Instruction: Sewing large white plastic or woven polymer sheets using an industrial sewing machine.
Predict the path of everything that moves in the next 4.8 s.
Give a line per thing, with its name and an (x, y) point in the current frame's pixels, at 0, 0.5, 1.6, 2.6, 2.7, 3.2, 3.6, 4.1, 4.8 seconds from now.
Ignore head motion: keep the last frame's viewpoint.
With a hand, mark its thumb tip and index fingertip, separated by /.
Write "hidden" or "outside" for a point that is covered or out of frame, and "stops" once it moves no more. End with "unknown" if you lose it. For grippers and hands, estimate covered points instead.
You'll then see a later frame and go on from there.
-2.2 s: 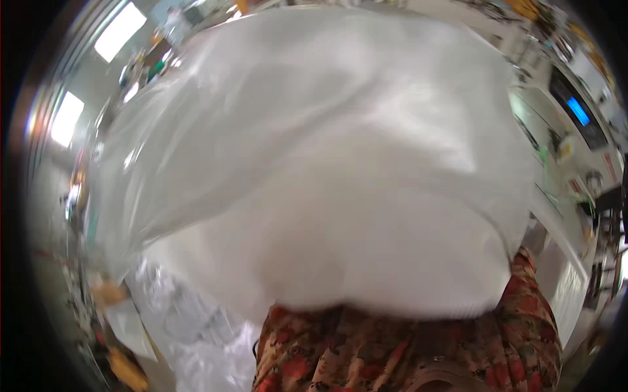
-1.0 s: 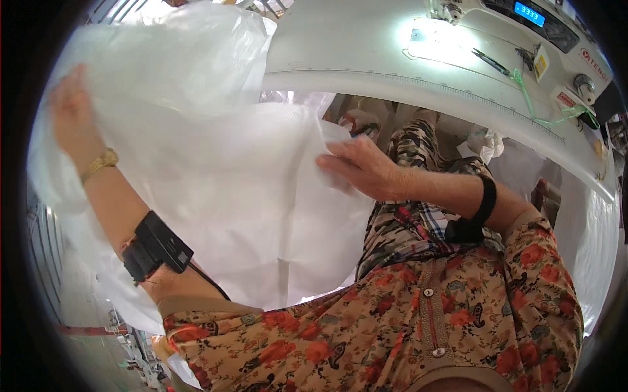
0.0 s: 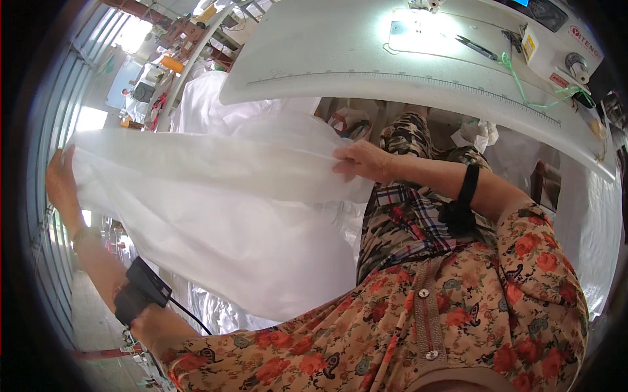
large white woven plastic sheet: (231, 211) (275, 185) (410, 153) (450, 124) (451, 124) (446, 122) (432, 127) (409, 113) (398, 112)
glossy white woven plastic sheet: hidden hidden (546, 235) (546, 235) (546, 235) (546, 235) (538, 240) (565, 175) (516, 184)
left hand: (72, 146)/(65, 144) (243, 81)/(234, 73) (269, 20)/outside (480, 195)/(483, 191) (480, 195)/(483, 190) (477, 187)/(479, 180) (473, 189)/(474, 180) (479, 169)/(486, 147) (471, 162)/(511, 139)
right hand: (332, 166)/(343, 166) (263, 57)/(291, 64) (499, 176)/(509, 169) (499, 262)/(503, 261) (497, 272)/(502, 270) (488, 294)/(492, 294) (508, 255)/(509, 259) (518, 228)/(525, 223) (453, 286)/(447, 288)

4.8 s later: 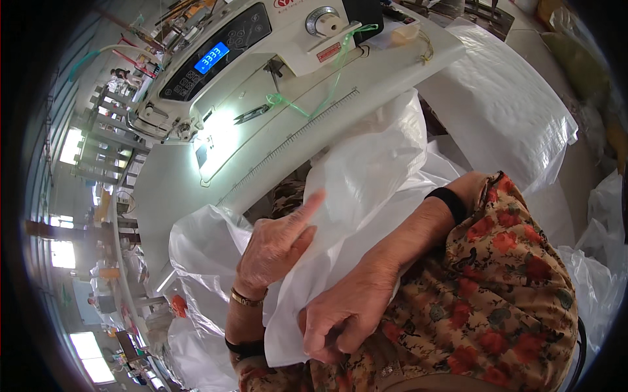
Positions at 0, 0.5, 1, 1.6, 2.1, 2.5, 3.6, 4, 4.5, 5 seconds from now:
large white woven plastic sheet: (206, 274) (210, 277) (221, 313) (274, 316) (299, 367) (296, 366) (297, 350) (284, 343) stops
glossy white woven plastic sheet: (358, 201) (347, 206) (282, 221) (264, 231) (243, 289) (244, 289) (220, 287) (231, 249) (247, 265) (224, 286)
left hand: (303, 229)/(308, 183) (321, 262)/(332, 229) (266, 251)/(263, 240) (224, 292)/(219, 278) (233, 391)/(212, 382) (230, 367)/(215, 360) (222, 385)/(213, 379) (221, 364)/(209, 358) (207, 375)/(197, 368) (201, 361)/(196, 358)
right hand: (345, 350)/(344, 353) (341, 364)/(342, 369) (248, 227)/(205, 205) (406, 205)/(394, 170) (309, 244)/(293, 240) (328, 261)/(299, 236) (269, 252)/(258, 238) (325, 181)/(317, 179) (297, 203)/(287, 190) (256, 176)/(235, 161)

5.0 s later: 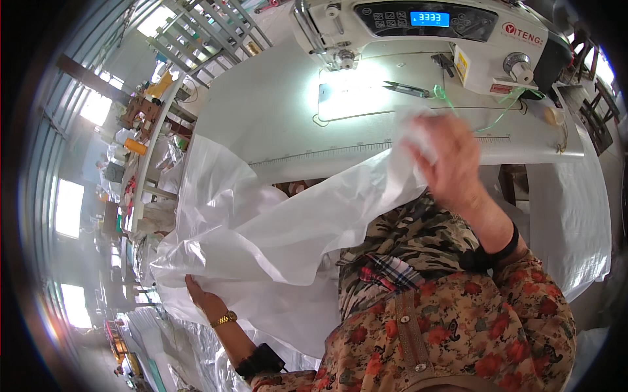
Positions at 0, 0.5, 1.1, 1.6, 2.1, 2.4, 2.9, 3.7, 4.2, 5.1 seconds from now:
large white woven plastic sheet: (285, 304) (284, 306) (283, 302) (247, 305) (359, 293) (339, 213) (341, 206) (340, 227) (350, 233) (283, 267)
glossy white woven plastic sheet: (285, 225) (276, 222) (288, 200) (293, 190) (274, 181) (259, 176) (254, 179) (255, 192) (265, 189) (246, 224)
left hand: (193, 279)/(188, 272) (185, 265)/(190, 262) (193, 268)/(195, 266) (166, 343)/(160, 343) (375, 218)/(378, 205) (362, 123)/(349, 129) (368, 136)/(365, 132) (371, 138)/(368, 139) (383, 159)/(378, 148) (382, 153)/(377, 160)
right hand: (412, 150)/(414, 127) (381, 150)/(400, 134) (347, 150)/(341, 127) (309, 148)/(312, 133) (301, 162)/(304, 152) (377, 162)/(370, 151) (388, 134)/(388, 125) (390, 138)/(395, 126) (394, 143)/(399, 150) (387, 179)/(397, 168)

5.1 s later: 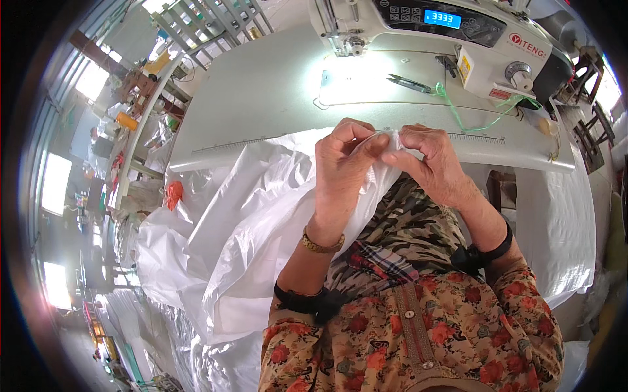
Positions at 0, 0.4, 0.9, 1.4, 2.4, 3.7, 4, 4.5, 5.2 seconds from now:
large white woven plastic sheet: (275, 245) (306, 229) (282, 211) (299, 220) (293, 204) (330, 183) (329, 177) (333, 186) (347, 217)
glossy white woven plastic sheet: (240, 196) (221, 195) (178, 202) (235, 175) (335, 137) hidden hidden hidden (241, 214)
left hand: (385, 137)/(380, 144) (352, 138)/(340, 135) (296, 113)/(288, 104) (337, 117)/(308, 120) (256, 65)/(238, 80) (267, 49)/(254, 80) (281, 41)/(257, 72) (283, 53)/(270, 69) (344, 116)/(336, 128)
right hand: (388, 162)/(398, 154) (400, 136)/(416, 143) (406, 111)/(406, 111) (360, 139)/(354, 114) (348, 207)/(341, 202) (374, 178)/(367, 196) (361, 201)/(359, 200) (360, 146)/(356, 143) (404, 219)/(407, 221)

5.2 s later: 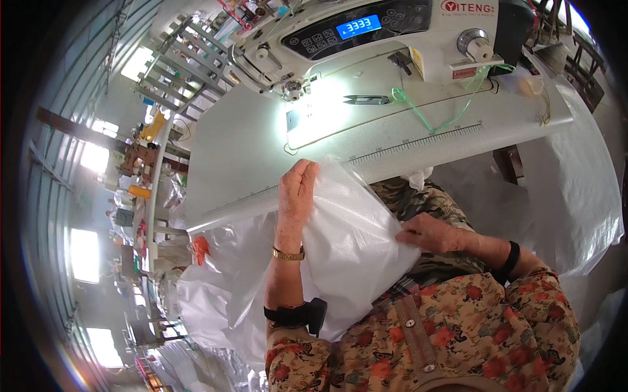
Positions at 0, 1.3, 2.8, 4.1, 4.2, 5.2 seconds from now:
large white woven plastic sheet: (339, 250) (345, 255) (324, 212) (290, 233) (291, 229) (311, 221)
glossy white woven plastic sheet: (245, 269) (249, 319) (230, 259) (243, 250) (243, 246) (229, 216)
left hand: (308, 160)/(307, 172) (333, 157)/(325, 177) (307, 104)/(306, 124) (325, 131)/(315, 128) (330, 137)/(320, 132) (320, 150)/(315, 127)
right hand: (397, 237)/(404, 235) (359, 187)/(352, 160) (331, 132)/(322, 102) (335, 134)/(333, 126) (335, 135)/(332, 126) (325, 136)/(327, 128)

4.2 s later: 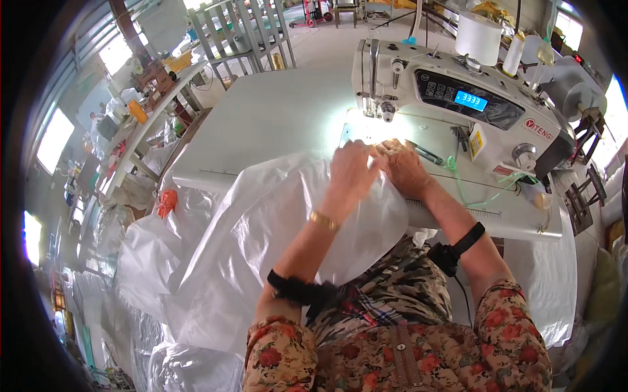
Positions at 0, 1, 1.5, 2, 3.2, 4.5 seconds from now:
large white woven plastic sheet: (289, 230) (315, 231) (316, 232) (312, 234) (312, 222) (268, 247)
glossy white woven plastic sheet: (231, 225) (234, 187) (244, 177) (242, 180) (248, 159) (226, 178)
left hand: (374, 163)/(365, 153) (356, 170)/(360, 147) (356, 163)/(358, 147) (352, 166)/(354, 151) (350, 153)/(349, 140) (302, 297)/(282, 278)
right hand: (374, 164)/(374, 154) (366, 159)/(369, 153) (360, 159)/(363, 149) (359, 160)/(362, 153) (366, 119)/(367, 119) (375, 243)/(373, 236)

